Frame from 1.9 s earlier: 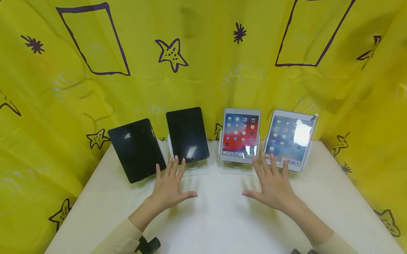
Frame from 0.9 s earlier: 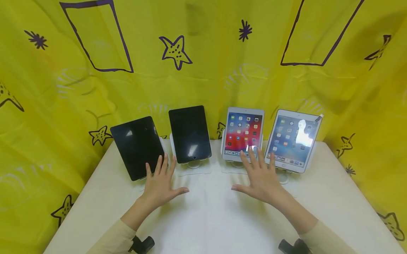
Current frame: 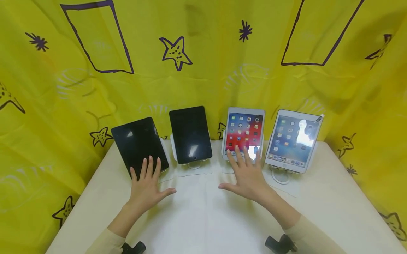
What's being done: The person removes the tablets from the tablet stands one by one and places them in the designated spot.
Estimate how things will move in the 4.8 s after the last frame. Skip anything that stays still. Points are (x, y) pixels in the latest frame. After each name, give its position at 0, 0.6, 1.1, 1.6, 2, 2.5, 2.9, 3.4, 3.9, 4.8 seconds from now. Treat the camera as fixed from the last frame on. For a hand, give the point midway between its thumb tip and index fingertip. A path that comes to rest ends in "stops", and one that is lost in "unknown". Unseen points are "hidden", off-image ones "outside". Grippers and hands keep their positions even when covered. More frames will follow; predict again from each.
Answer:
right hand: (226, 169) (211, 167) (197, 165) (189, 165) (180, 162) (174, 152) (169, 152) (164, 149) (161, 147) (161, 146)

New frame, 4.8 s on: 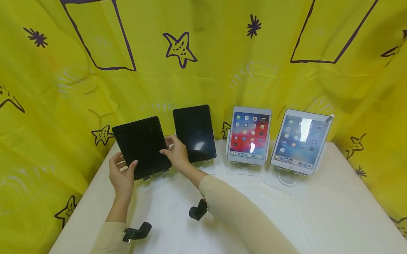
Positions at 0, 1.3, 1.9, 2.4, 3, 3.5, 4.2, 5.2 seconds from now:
black tablet: (142, 148) (150, 162) (158, 179) (167, 195) (177, 208) (173, 211) (162, 205) (155, 207)
left hand: (130, 157) (136, 165) (142, 176) (154, 191) (164, 203) (161, 206) (151, 202) (140, 201)
right hand: (164, 146) (174, 156) (180, 170) (188, 185) (197, 198) (195, 203) (182, 198) (175, 198)

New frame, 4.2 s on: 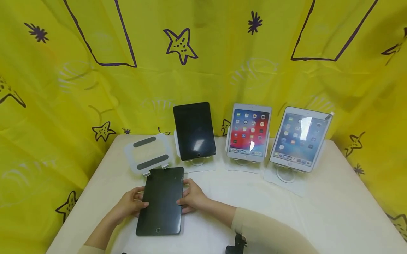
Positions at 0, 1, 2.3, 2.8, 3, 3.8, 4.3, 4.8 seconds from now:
left hand: (151, 198) (140, 197) (161, 185) (169, 174) (169, 167) (179, 150) (184, 142) (186, 139)
right hand: (182, 194) (175, 194) (192, 176) (201, 164) (203, 159) (211, 144) (212, 138) (210, 134)

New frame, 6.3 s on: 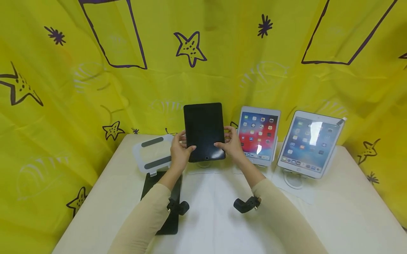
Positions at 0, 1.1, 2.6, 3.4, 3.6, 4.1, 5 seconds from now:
black tablet: (205, 132) (207, 148) (207, 192) (203, 204) stops
left hand: (193, 139) (192, 155) (193, 196) (189, 205) (189, 205) (190, 204) (203, 193)
right hand: (222, 135) (227, 151) (226, 195) (222, 206) (222, 206) (222, 203) (227, 198)

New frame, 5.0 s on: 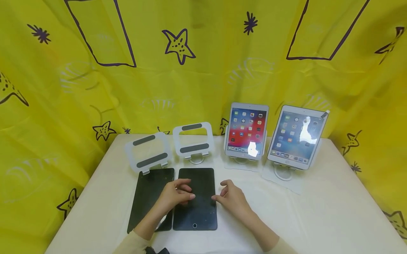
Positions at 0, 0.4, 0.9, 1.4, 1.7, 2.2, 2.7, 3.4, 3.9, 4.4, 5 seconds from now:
left hand: (196, 189) (203, 187) (206, 179) (212, 173) (218, 169) (227, 160) (228, 144) (230, 134) (232, 134) (236, 134) (232, 133)
right hand: (219, 192) (222, 188) (230, 179) (239, 170) (247, 164) (255, 157) (263, 150) (265, 142) (264, 140) (261, 136) (267, 138)

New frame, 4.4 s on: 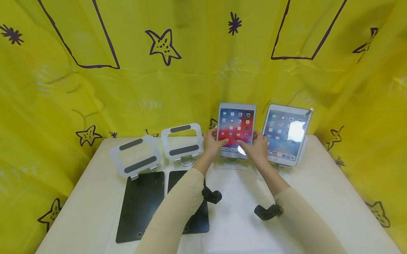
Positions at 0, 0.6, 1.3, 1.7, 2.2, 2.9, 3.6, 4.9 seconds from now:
white tablet with red and blue screen: (235, 131) (237, 131) (237, 133) (238, 134) (238, 137) (239, 150) (234, 172) (236, 193)
left hand: (225, 134) (221, 133) (222, 134) (221, 136) (221, 139) (222, 153) (219, 175) (220, 197)
right hand: (250, 136) (255, 137) (255, 138) (256, 139) (258, 142) (260, 156) (257, 176) (258, 196)

